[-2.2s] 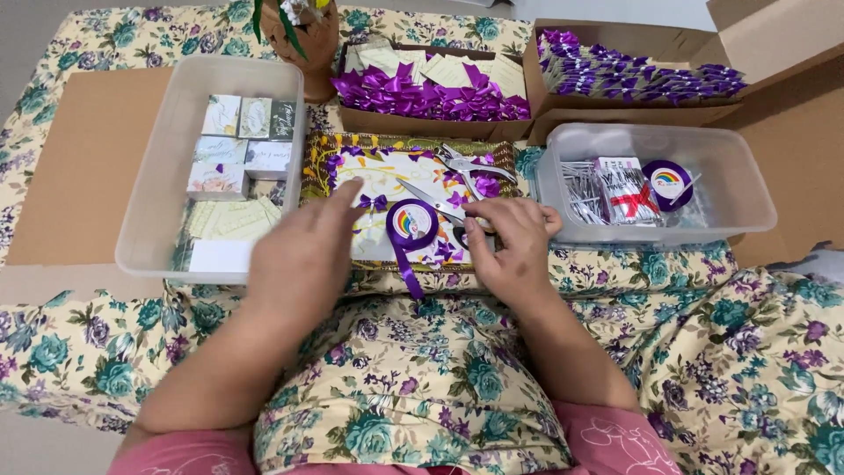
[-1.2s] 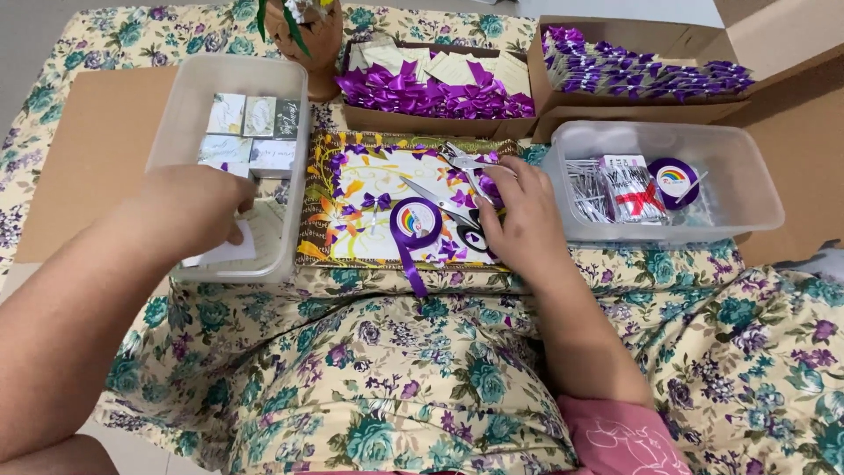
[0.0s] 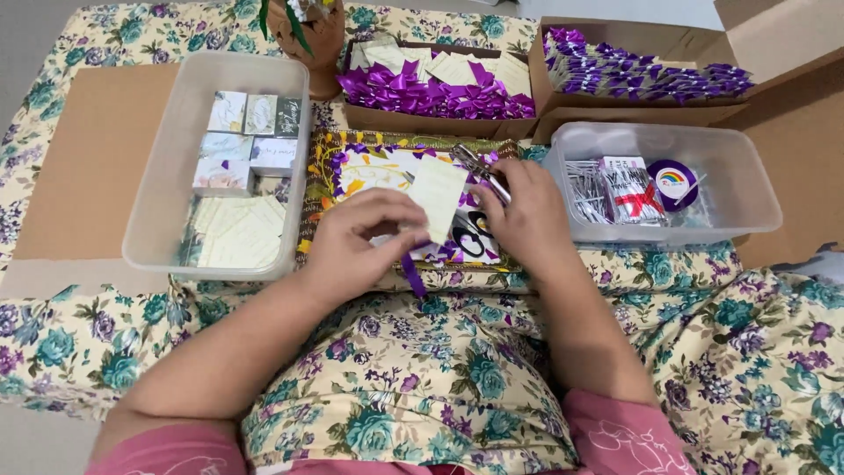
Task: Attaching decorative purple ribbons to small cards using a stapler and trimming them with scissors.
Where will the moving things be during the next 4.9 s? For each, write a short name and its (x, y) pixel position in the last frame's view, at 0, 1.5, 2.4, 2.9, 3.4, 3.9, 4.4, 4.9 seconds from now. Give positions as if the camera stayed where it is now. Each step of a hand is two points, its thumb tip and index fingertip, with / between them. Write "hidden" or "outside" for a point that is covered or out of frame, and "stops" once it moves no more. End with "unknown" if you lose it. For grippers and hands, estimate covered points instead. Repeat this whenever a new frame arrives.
small cream card: (437, 198) (406, 194) (410, 200) (413, 204) (388, 187) (356, 186) (374, 203) (411, 224)
metal plier-style hole punch: (480, 170) (460, 209) (462, 215) (464, 219) (465, 186) (454, 184) (439, 182) (419, 180)
left hand: (424, 238)/(426, 217) (388, 195)/(400, 186) (393, 195)/(406, 185) (394, 198)/(408, 189) (380, 191)/(380, 178) (360, 193)/(333, 166) (363, 196)/(358, 181) (403, 207)/(405, 198)
right hand: (478, 189)/(493, 169) (484, 219)/(471, 200) (492, 221)/(475, 206) (494, 224)/(477, 211) (480, 208)/(491, 182) (396, 201)/(390, 182) (384, 196)/(389, 189) (463, 183)/(465, 180)

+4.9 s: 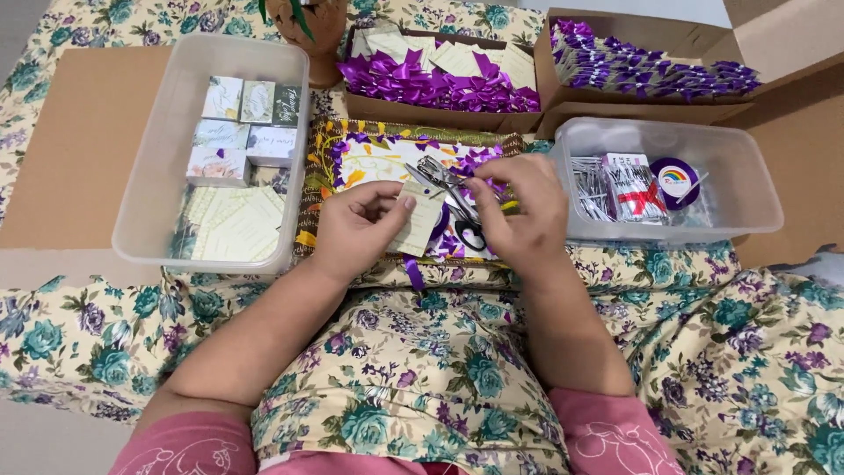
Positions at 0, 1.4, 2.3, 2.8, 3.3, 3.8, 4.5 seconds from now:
small cream card: (415, 219) (410, 232) (405, 234) (401, 237) (397, 242) (402, 243) (404, 240)
right hand: (471, 178)/(473, 175) (427, 193)/(425, 187) (428, 211)/(418, 206) (411, 223)/(414, 203) (408, 226)/(406, 206) (413, 212)/(413, 200) (416, 211)/(415, 205)

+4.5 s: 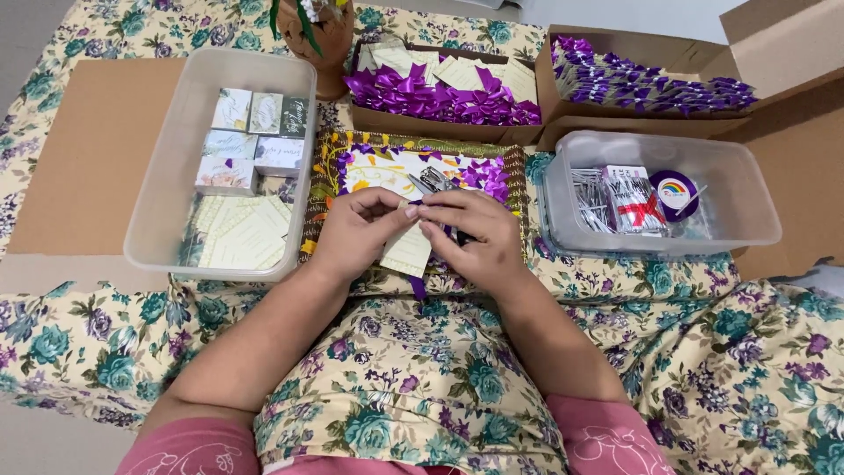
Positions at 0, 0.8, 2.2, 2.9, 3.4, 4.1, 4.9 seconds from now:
small purple ribbon bow: (417, 206) (427, 215) (436, 225) (433, 223) (428, 214) stops
left hand: (417, 207)/(413, 210) (427, 218)/(425, 213) (433, 229)/(432, 222) (432, 226)/(432, 216) (434, 222)/(434, 210) (420, 213)/(431, 210) (419, 211)/(429, 204)
right hand: (420, 219)/(419, 213) (423, 229)/(427, 201) (451, 216)/(445, 215) (444, 208)/(436, 210) (441, 207)/(435, 204) (442, 205)/(436, 200) (432, 221)/(434, 200)

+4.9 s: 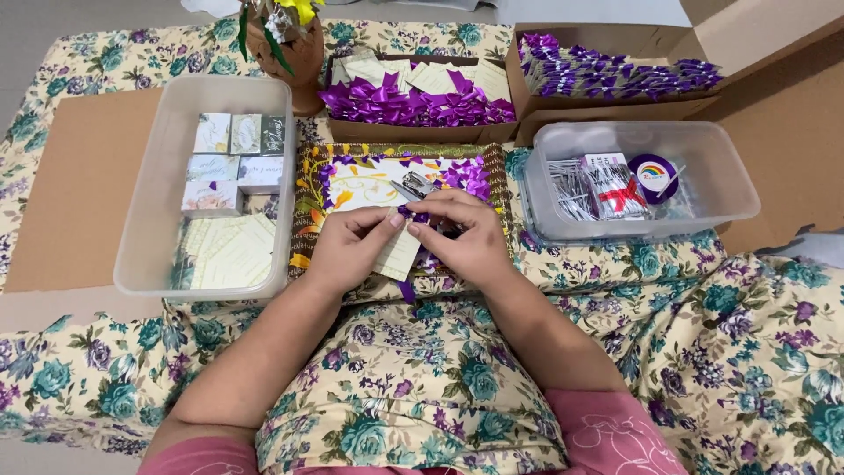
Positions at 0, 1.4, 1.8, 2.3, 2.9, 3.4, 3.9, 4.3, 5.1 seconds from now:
left hand: (400, 217)/(410, 208) (417, 234)/(411, 209) (415, 233)/(413, 220) (416, 237)/(415, 215) (407, 229)/(405, 215) (399, 228)/(406, 220) (395, 225)/(404, 218) (402, 235)/(410, 227) (397, 229)/(401, 196)
right hand: (414, 225)/(413, 205) (415, 222)/(421, 188) (421, 210)/(412, 206) (423, 218)/(419, 222) (415, 220)/(409, 223) (408, 231)/(414, 219) stops

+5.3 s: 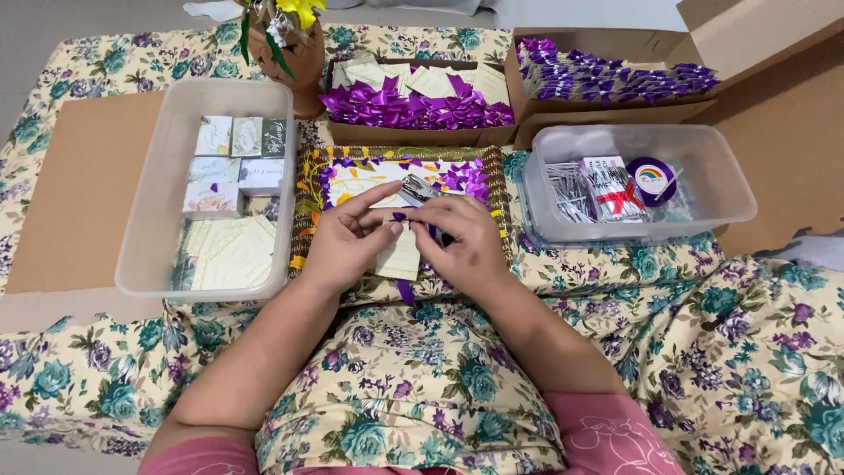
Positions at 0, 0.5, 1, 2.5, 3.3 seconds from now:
small cream card: (397, 252) (399, 253) (399, 259) (424, 235) (686, 44)
small purple ribbon bow: (404, 218) (408, 221) (409, 227) (440, 207) (708, 22)
left hand: (398, 231)/(400, 185) (411, 223)/(407, 215) (406, 230)/(408, 221) (380, 207)/(401, 199) (403, 230)/(413, 221)
right hand: (414, 223)/(408, 217) (416, 229)/(422, 199) (412, 233)/(420, 202) (458, 226)/(448, 201) (724, 45)/(718, 19)

